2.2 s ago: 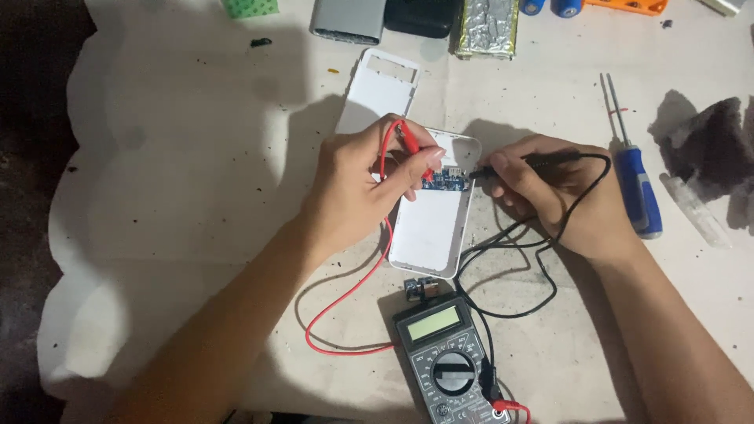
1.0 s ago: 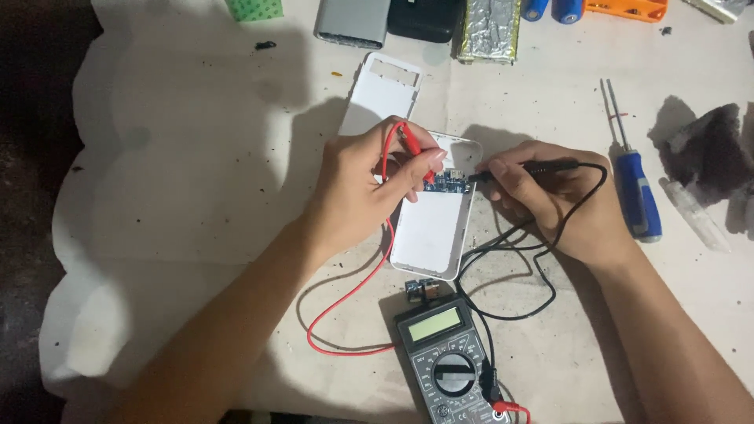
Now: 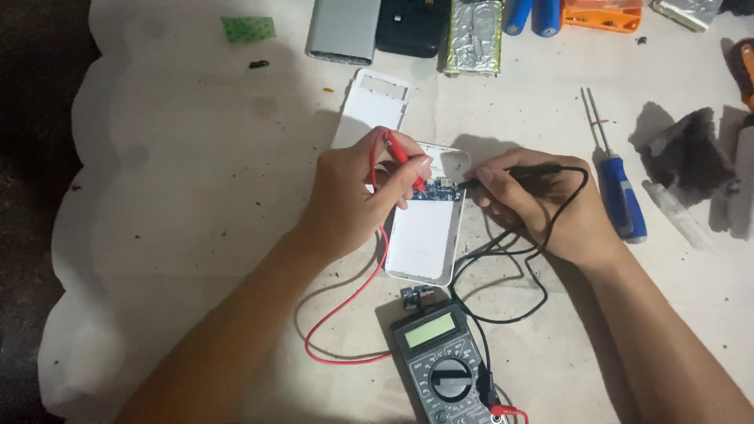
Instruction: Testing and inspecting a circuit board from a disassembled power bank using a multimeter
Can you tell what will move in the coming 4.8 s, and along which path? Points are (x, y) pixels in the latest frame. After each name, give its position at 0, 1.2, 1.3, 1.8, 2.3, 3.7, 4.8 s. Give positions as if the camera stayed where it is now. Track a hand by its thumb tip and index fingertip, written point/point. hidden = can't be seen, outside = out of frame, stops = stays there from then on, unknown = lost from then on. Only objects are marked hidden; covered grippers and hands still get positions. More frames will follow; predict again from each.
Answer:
red multimeter probe: (402, 158) (402, 156) (401, 156) (396, 153) (395, 149) (394, 148) (387, 142)
black multimeter probe: (514, 174) (513, 173) (513, 173) (510, 172) (505, 182) stops
left hand: (424, 166)/(415, 164) (423, 166)/(417, 166) (423, 166)/(417, 166) (418, 159)/(414, 163) (416, 158)/(411, 151) (414, 156)/(412, 150) (404, 144)/(400, 143)
right hand: (487, 173)/(472, 184) (486, 171)/(470, 184) (485, 170)/(473, 182) (484, 169)/(472, 182) (462, 183)/(456, 180) stops

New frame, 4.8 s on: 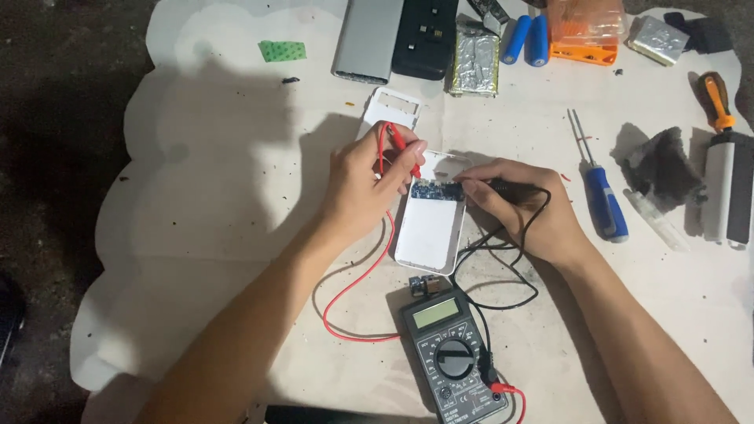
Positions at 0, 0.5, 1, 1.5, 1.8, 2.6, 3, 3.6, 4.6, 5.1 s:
left hand: (416, 147)/(413, 147) (422, 150)/(418, 148) (419, 154)/(414, 152) (417, 151)/(414, 151) (413, 151)/(410, 152) (416, 151)/(413, 156) stops
right hand: (466, 185)/(459, 179) (466, 186)/(459, 180) (465, 183)/(457, 178) (468, 187)/(461, 185) (484, 175)/(475, 172) (474, 186)/(465, 179) (473, 191)/(464, 184) (475, 190)/(466, 184) (470, 180)/(462, 165) (445, 212)/(452, 175)

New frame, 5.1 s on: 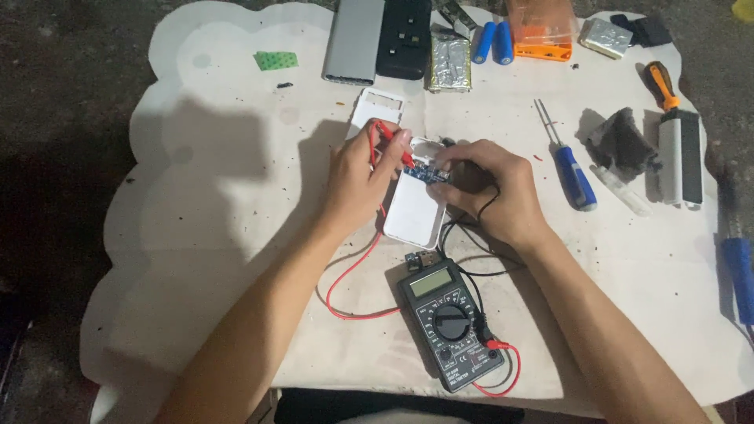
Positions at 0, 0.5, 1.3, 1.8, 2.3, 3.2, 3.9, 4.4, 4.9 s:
red multimeter probe: (394, 143) (390, 141) (363, 125) (267, 93) (307, 108) (331, 95) (304, 56) (228, 51) (227, 42)
black multimeter probe: (469, 165) (525, 146) (534, 130) (428, 108) (385, 95) (536, 120) (525, 130) (519, 133) (518, 134)
blue power bank circuit board: (425, 173) (478, 147) (484, 142) stops
white power bank case tray: (419, 196) (419, 196) (462, 184) (348, 115) (326, 101) (321, 139) (294, 139) stops
green dotted tape strip: (276, 60) (276, 60) (276, 60) (276, 60) (276, 60) (276, 60) (276, 60) (276, 60) (264, 37)
left hand: (402, 137)/(399, 145) (395, 129)/(398, 141) (360, 106)/(369, 121) (235, 64)/(294, 98) (287, 79)/(305, 105) (342, 101)/(330, 96) (316, 70)/(298, 89) (256, 59)/(246, 44) (250, 47)/(248, 49)
right hand: (433, 190)/(437, 155) (503, 161)/(503, 132) (505, 139)/(512, 118) (397, 124)/(406, 106) (377, 135)/(359, 102) (524, 127)/(511, 119) (505, 134)/(503, 128) (501, 140)/(497, 130) (501, 142)/(494, 133)

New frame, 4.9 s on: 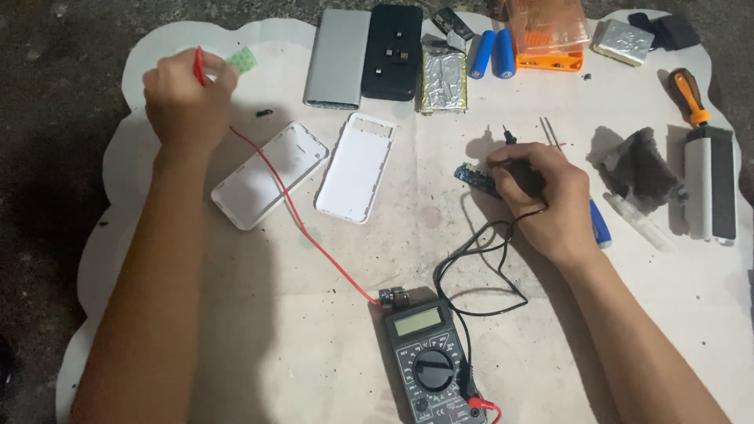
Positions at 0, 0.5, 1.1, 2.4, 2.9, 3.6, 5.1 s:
red multimeter probe: (201, 67) (225, 101) (219, 102) (201, 45) (160, 47) (362, 174) (360, 186)
black multimeter probe: (521, 163) (521, 163) (519, 161) (519, 165) (516, 161) (479, 182) (482, 171)
blue power bank circuit board: (476, 178) (476, 178) (476, 178) (476, 178) (481, 177) (449, 202) (424, 203)
green dotted tape strip: (239, 61) (261, 111) (250, 103) hidden (204, 81) (197, 78) (197, 78)
left hand: (227, 71)/(226, 73) (253, 102)/(255, 100) (234, 101)/(227, 114) (211, 49)/(198, 65) (175, 34)/(175, 30) (357, 152)/(379, 185) (364, 174)/(381, 197)
right hand: (501, 171)/(493, 160) (502, 169)/(493, 161) (500, 169)/(494, 162) (502, 173)/(491, 165) (481, 180)/(490, 168) (453, 217)/(454, 186) (484, 176)/(466, 172)

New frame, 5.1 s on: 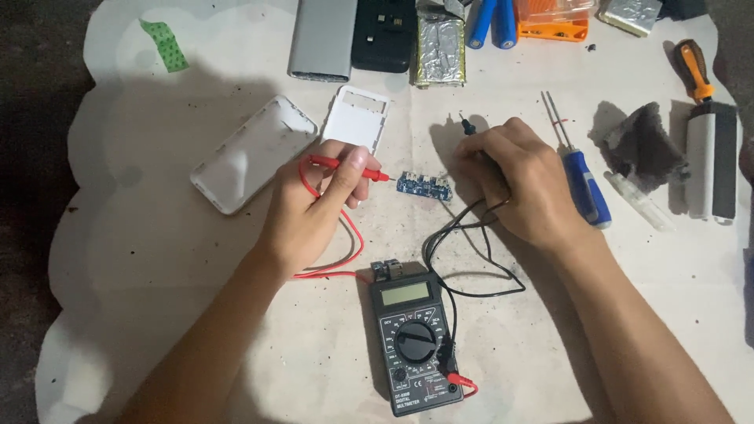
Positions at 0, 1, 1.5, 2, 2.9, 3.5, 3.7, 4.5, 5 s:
red multimeter probe: (351, 168) (338, 183) (401, 241) (391, 231) (372, 233) (366, 238) (365, 240) (367, 270) (379, 276)
black multimeter probe: (481, 151) (516, 122) (471, 151) (478, 158) (456, 179) (461, 178) (453, 183) (430, 225) (432, 239)
left hand: (356, 155)/(374, 180) (349, 156)/(335, 186) (439, 229)/(418, 230) (431, 231)/(415, 220) (422, 231)/(404, 224) (422, 228)/(411, 218) (422, 231)/(410, 219) (424, 221)/(419, 202) (432, 234)/(432, 221)
right hand: (482, 156)/(463, 152) (522, 153)/(506, 91) (464, 177)/(458, 123) (473, 174)/(465, 132) (449, 191)/(439, 158) (458, 186)/(449, 156) (453, 189)/(439, 168) (418, 246)/(394, 211) (420, 248)/(435, 250)

